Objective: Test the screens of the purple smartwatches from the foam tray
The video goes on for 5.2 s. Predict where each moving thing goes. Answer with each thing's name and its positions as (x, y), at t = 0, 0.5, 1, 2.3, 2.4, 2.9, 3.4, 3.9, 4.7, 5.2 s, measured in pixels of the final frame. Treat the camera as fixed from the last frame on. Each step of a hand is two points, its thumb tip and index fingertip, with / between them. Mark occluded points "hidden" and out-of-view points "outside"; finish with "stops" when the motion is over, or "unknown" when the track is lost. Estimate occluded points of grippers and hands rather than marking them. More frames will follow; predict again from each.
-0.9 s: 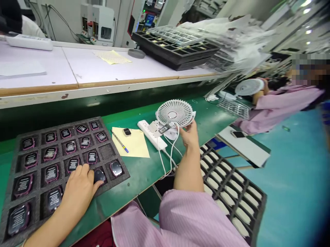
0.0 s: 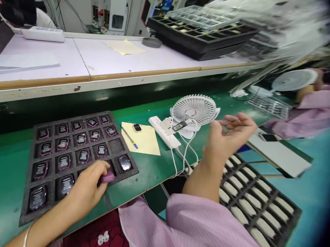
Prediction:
purple smartwatch: (107, 176) (69, 148) (52, 130) stops
purple smartwatch: (125, 163) (124, 162) (93, 141) (62, 128) (62, 129) (61, 129) (60, 128) (61, 128) stops
left hand: (102, 175)/(104, 179) (76, 155)/(76, 141) (56, 136)/(57, 122) (57, 132)/(54, 122) (57, 133)/(55, 123) (57, 135)/(54, 123) (56, 134)/(53, 122) (57, 134)/(53, 122) stops
right hand: (205, 123)/(218, 115) (122, 166)/(124, 160) (87, 140)/(90, 140) (64, 127)/(61, 119) (64, 128)/(61, 119) (64, 128)/(61, 121) (65, 128)/(60, 121) (65, 127)/(61, 120) (64, 128)/(60, 121) (64, 129)/(60, 122)

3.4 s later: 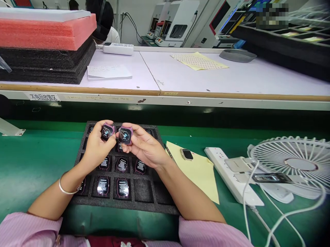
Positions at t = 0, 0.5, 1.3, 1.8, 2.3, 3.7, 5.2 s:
purple smartwatch: (107, 131) (107, 132) (108, 132) (108, 132) (113, 129) (116, 133) (118, 134)
purple smartwatch: (125, 134) (125, 135) (125, 135) (125, 137) (130, 130) (130, 132) (131, 133)
left hand: (114, 136)/(111, 124) (114, 136)/(112, 124) (116, 136)/(112, 124) (116, 136)/(114, 125) (115, 127)/(112, 119) (120, 136)/(116, 126) (119, 135)/(118, 128)
right hand: (131, 137)/(123, 126) (131, 136)/(123, 126) (130, 136)/(122, 126) (131, 137)/(122, 128) (132, 127)/(128, 122) (127, 137)/(126, 125) (127, 136)/(127, 127)

